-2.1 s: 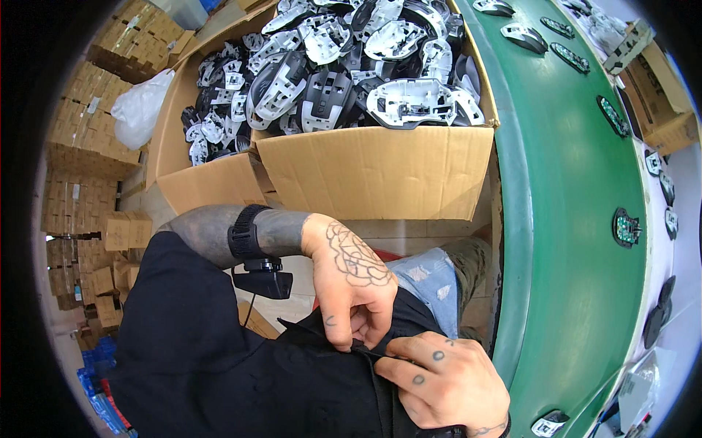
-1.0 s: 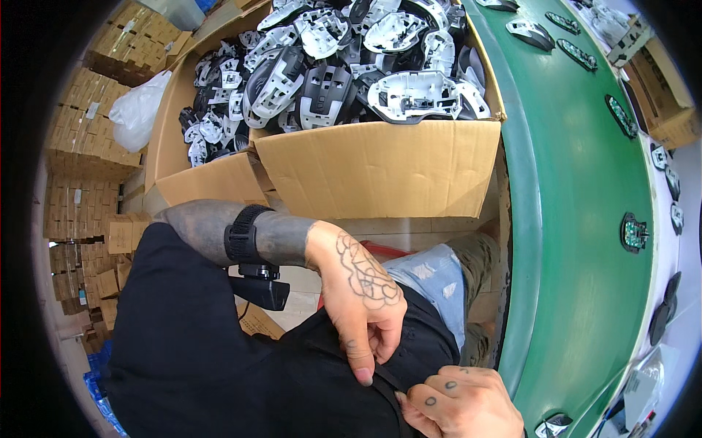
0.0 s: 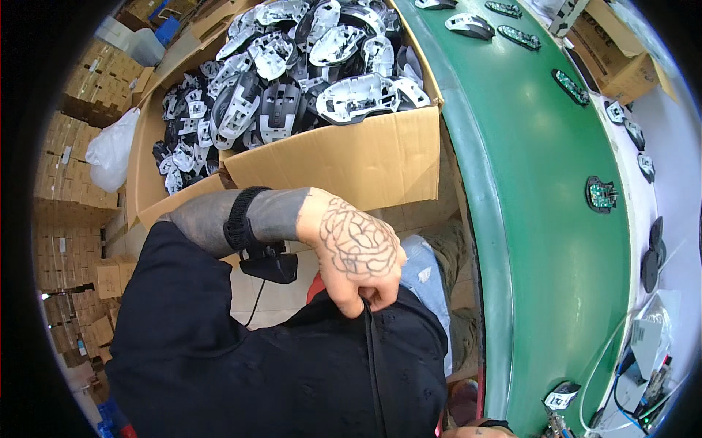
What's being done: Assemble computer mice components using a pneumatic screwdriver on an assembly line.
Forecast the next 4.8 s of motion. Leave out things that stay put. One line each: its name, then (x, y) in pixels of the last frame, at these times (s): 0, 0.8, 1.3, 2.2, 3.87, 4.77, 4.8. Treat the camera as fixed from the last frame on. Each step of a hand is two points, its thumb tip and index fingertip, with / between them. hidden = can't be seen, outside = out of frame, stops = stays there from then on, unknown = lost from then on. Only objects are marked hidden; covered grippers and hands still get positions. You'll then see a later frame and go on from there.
left hand: (350, 311)/(360, 301) (370, 323)/(382, 313) (377, 420)/(430, 407) outside outside outside unknown

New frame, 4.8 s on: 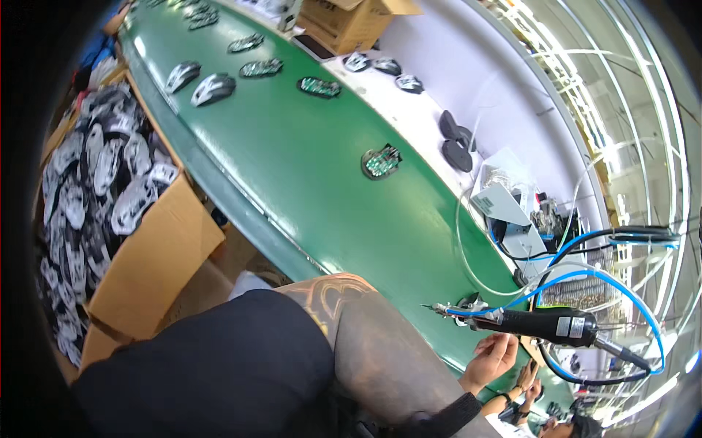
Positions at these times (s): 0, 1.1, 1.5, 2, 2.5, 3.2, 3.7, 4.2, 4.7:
black pneumatic screwdriver: (542, 324) (544, 304) (533, 336) (542, 335) (514, 334) (483, 332) (485, 325) hidden hidden
white and black mouse top shell: (214, 89) (214, 89) (214, 89) (214, 89) (228, 98) (410, 169) (411, 172) stops
white and black mouse top shell: (182, 77) (182, 77) (182, 77) (182, 77) (182, 77) (182, 77) (182, 77) (203, 78) (349, 100)
black mouse base with circuit board: (381, 162) (381, 162) (381, 162) (405, 166) (414, 177) stops
left hand: outside outside (379, 251)/(379, 245) (379, 188)/(395, 167) (229, 114)/(227, 84) (407, 186)/(411, 165) (411, 187)/(407, 167) (214, 88)/(201, 67) (339, 115)/(352, 95)
right hand: (509, 336)/(499, 334) (493, 294)/(530, 287) (511, 324)/(528, 311) (542, 340)/(552, 318) (536, 366)/(530, 338) (502, 342)/(480, 334) (508, 342)/(502, 321) (506, 324)/(500, 302) (506, 341)/(506, 318)

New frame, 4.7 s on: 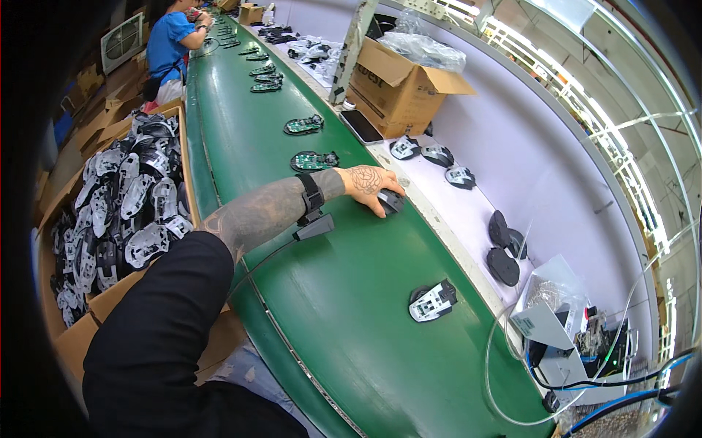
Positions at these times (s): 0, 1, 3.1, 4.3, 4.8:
white and black mouse top shell: (432, 301) (432, 301) (432, 301) (432, 301) (459, 340)
white and black mouse top shell: (389, 200) (394, 244) stops
white and black mouse top shell: hidden hidden (336, 177) (348, 188) (337, 201)
black mouse base with circuit board: (432, 310) (432, 310) (432, 310) (432, 310) (459, 349)
left hand: (382, 214)/(400, 192) (328, 165)/(325, 152) (337, 190)/(352, 175) (346, 200)/(360, 176) (455, 351)/(467, 318)

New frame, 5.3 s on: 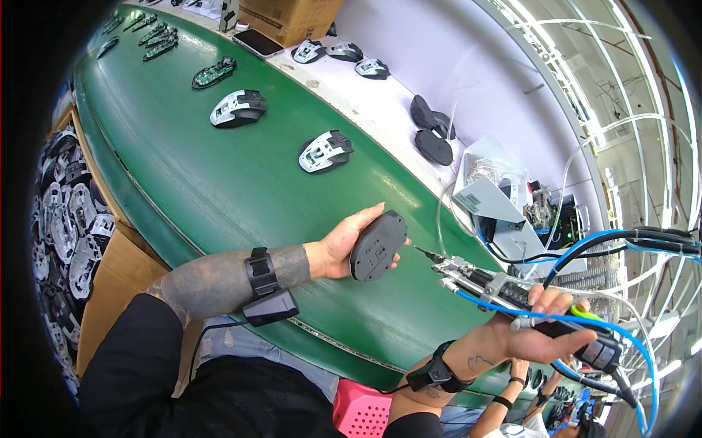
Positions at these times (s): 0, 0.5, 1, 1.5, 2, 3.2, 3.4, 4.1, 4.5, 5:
black pneumatic screwdriver: (548, 319) (539, 319) (537, 322) (535, 327) (533, 320) (495, 363) (499, 362) (506, 377) (487, 356) (474, 355)
white and black mouse top shell: (373, 243) (375, 257) (375, 260) (370, 239) (370, 245) (369, 244) (368, 240) (365, 237) (367, 242) (365, 243)
black mouse base with circuit board: (378, 245) (380, 258) (380, 261) (375, 240) (374, 246) (373, 245) (372, 242) (369, 239) (371, 243) (370, 245)
left hand: (383, 207)/(406, 223) (389, 224)/(403, 250) (391, 222)/(406, 253) (377, 201)/(400, 225) (382, 206)/(403, 234) (378, 204)/(400, 214) (378, 203)/(398, 212) (373, 203)/(389, 210) (372, 209)/(392, 216) (370, 214)/(390, 220)
right hand: (590, 345)/(585, 300) (591, 359)/(589, 306) (586, 364)/(583, 311) (584, 369)/(587, 315) (580, 362)/(582, 307) (547, 404)/(546, 354) (552, 408)/(552, 359) (551, 429)/(563, 378) (542, 407)/(545, 354) (536, 409)/(536, 355)

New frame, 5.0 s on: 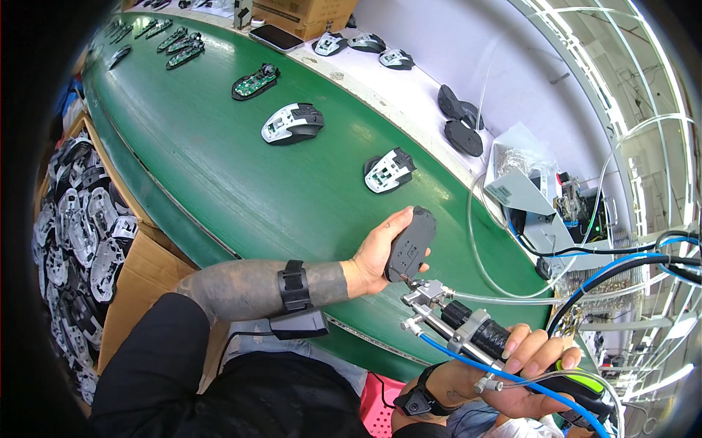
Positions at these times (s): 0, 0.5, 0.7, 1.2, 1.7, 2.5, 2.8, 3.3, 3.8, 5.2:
black pneumatic screwdriver: (516, 356) (576, 378) (589, 332) (575, 350) (565, 341) (560, 351) (560, 354) (537, 377) (519, 360) (518, 348)
white and black mouse top shell: (405, 242) (450, 320) stops
white and black mouse top shell: (389, 171) (394, 172) (410, 201) (417, 253) (420, 260) (417, 271) (419, 275) (407, 243) (407, 244) (404, 248)
black mouse base with circuit board: (410, 244) (447, 321) stops
black mouse base with circuit board: (392, 178) (403, 198) (407, 205) (420, 255) (425, 263) (421, 274) (423, 278) (412, 244) (413, 246) (409, 250)
left hand: (408, 212)/(427, 218) (403, 194)/(412, 167) (407, 210)/(421, 185) (427, 232)/(441, 226) (433, 241)/(449, 236) (431, 254)/(446, 245) (435, 260)/(451, 251) (422, 219)/(427, 215) (419, 220)/(434, 216) (418, 224)/(426, 220)
right hand: (569, 408)/(573, 356) (556, 351)/(564, 343) (562, 303)/(571, 291) (598, 361)/(599, 328) (601, 357)/(604, 323) (594, 381)/(607, 340) (596, 381)/(608, 343) (580, 426)/(591, 380) (570, 400)/(577, 359) (577, 389)/(583, 348)

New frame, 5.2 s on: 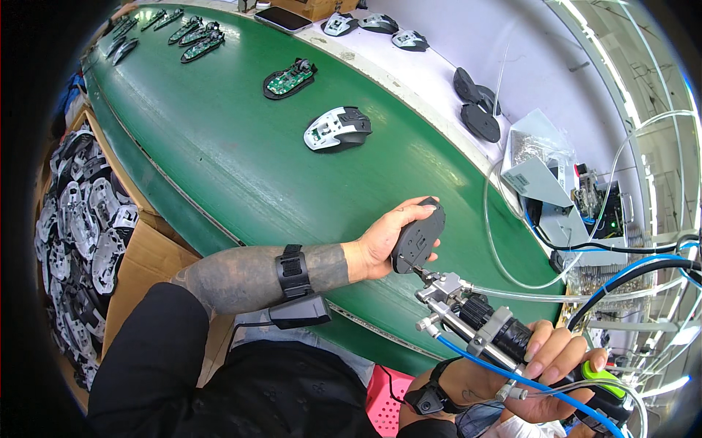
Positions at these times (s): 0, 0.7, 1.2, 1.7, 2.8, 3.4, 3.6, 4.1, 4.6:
black pneumatic screwdriver: (531, 353) (543, 405) (599, 392) (599, 392) (599, 392) hidden hidden hidden hidden
white and black mouse top shell: (412, 233) (423, 281) stops
black mouse base with circuit board: (418, 235) (424, 291) stops
left hand: (429, 208)/(438, 204) (446, 151)/(443, 129) (406, 253)/(408, 238) (424, 405)/(429, 397) (401, 310)/(394, 287) (169, 284)/(160, 241) (166, 327)/(161, 337) (101, 298)/(115, 304) unknown
right hand: (588, 401)/(599, 356) (550, 414)/(558, 378) (544, 422)/(575, 407) (502, 350)/(499, 322) (178, 362)/(185, 338) (181, 245)/(175, 258) (173, 255)/(173, 242) (206, 434)/(198, 413) outside

